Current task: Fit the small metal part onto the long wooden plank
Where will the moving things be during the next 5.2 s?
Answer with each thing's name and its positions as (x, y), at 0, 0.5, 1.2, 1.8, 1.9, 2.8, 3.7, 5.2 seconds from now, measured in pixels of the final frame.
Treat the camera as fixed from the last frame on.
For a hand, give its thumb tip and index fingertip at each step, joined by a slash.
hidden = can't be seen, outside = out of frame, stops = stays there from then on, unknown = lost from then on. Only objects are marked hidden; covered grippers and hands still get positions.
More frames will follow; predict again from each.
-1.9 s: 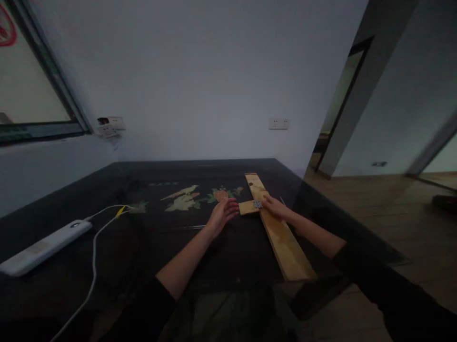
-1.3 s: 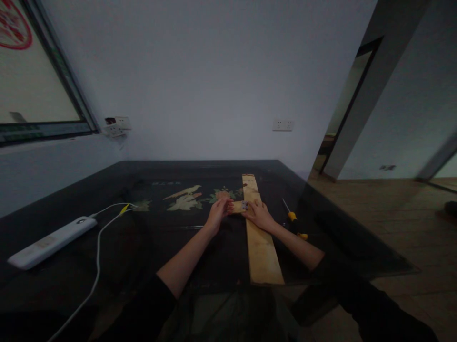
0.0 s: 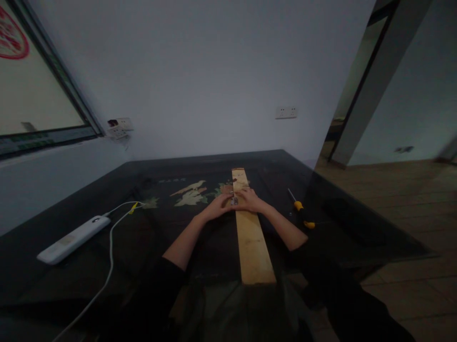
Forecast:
left hand: (234, 207)/(235, 196) (235, 211)/(235, 199) (228, 217)/(229, 204) (228, 217)/(228, 205) stops

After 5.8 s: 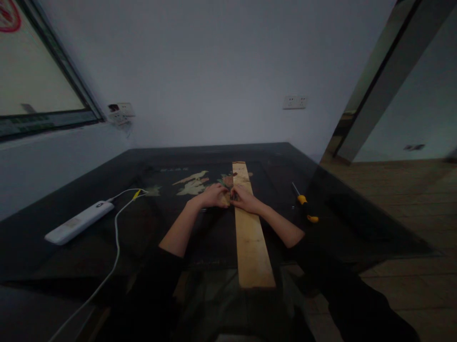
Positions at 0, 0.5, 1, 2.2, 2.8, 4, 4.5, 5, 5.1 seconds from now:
small wooden block: (226, 199) (225, 199) (222, 200) (199, 193) (178, 188) (172, 190) (168, 192) (164, 189) (164, 189)
left hand: (227, 208)/(228, 194) (226, 207)/(228, 193) (227, 208)/(225, 197) (205, 191)/(200, 182) (187, 184)/(177, 178) (178, 190)/(174, 186) (177, 189)/(174, 187) (197, 186)/(197, 187) (215, 191)/(215, 196)

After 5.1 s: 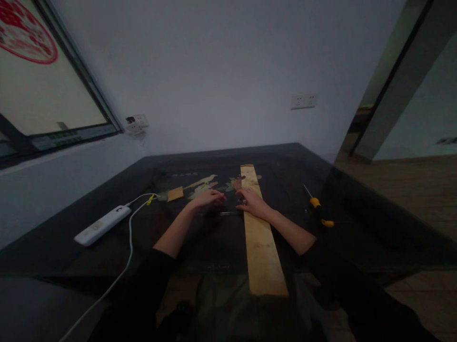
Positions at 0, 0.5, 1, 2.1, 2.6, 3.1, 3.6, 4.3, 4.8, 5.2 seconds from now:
small metal hinge: (244, 201) (241, 201) (244, 203) (243, 202) (243, 200) (250, 211) stops
left hand: (224, 195)/(224, 200) (242, 202)/(238, 206) (249, 200)/(240, 207) (245, 199)/(244, 204) (246, 194)/(240, 201) (255, 205)/(247, 211) (255, 210)/(246, 214) stops
right hand: (237, 208)/(236, 196) (237, 208)/(236, 196) (248, 197)/(249, 197) (244, 197)/(247, 203) (245, 193)/(246, 200) (252, 204)/(259, 210) (253, 209)/(260, 215) (255, 212)/(257, 210) (255, 218)/(256, 214) (252, 217)/(253, 213)

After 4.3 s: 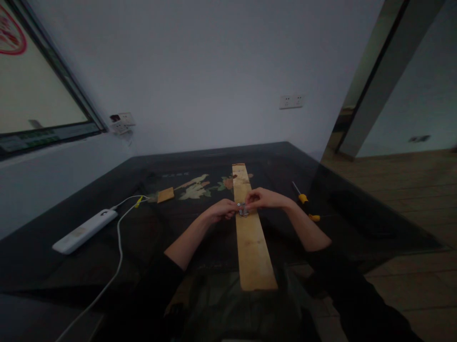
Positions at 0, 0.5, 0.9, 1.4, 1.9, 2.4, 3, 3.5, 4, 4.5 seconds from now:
right hand: (245, 210)/(247, 207) (246, 216)/(246, 212) (243, 215)/(244, 211) (242, 213)/(243, 210) (246, 214)/(244, 211) (245, 214)/(243, 211) (243, 214)/(243, 211) (238, 215)/(241, 210) (240, 197)/(241, 196) (243, 202)/(242, 201)

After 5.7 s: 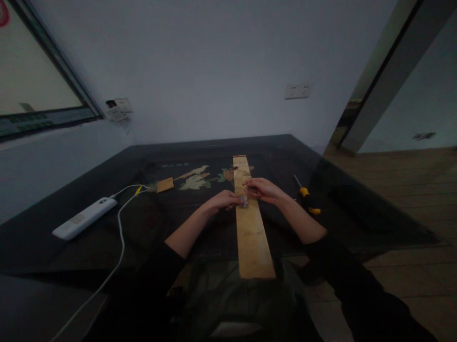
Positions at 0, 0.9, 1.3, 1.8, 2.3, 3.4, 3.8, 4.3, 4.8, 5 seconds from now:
left hand: (249, 202)/(239, 207) (249, 202)/(238, 206) (247, 201)/(241, 206) (248, 200)/(238, 204) (247, 201)/(238, 205) (248, 201)/(237, 206) (246, 203)/(242, 206) (246, 199)/(239, 203) (246, 194)/(241, 198) (245, 192)/(240, 197)
right hand: (245, 185)/(243, 185) (243, 192)/(238, 189) (240, 197)/(250, 194) (245, 208)/(246, 204) (246, 206)/(246, 203) (242, 188)/(238, 184) (239, 198)/(238, 196) (240, 195)/(239, 194) (241, 189)/(240, 189) (241, 188)/(241, 188)

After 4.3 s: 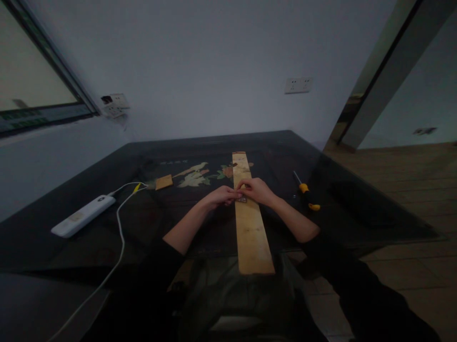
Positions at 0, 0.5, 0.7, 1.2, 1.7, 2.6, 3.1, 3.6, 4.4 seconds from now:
small metal hinge: (241, 199) (242, 193) (242, 193) (236, 191) (237, 193) (239, 196) stops
left hand: (246, 196)/(239, 200) (245, 191)/(240, 195) (245, 189)/(240, 194) (236, 184)/(232, 193) (236, 187)/(232, 195) (237, 190)/(234, 196) stops
right hand: (239, 191)/(238, 191) (240, 186)/(239, 186) (240, 185)/(240, 184) (239, 188)/(242, 189) (238, 190)/(242, 190) (240, 191)/(243, 191) (239, 193)/(244, 192) (240, 191)/(244, 190) (241, 181)/(246, 186)

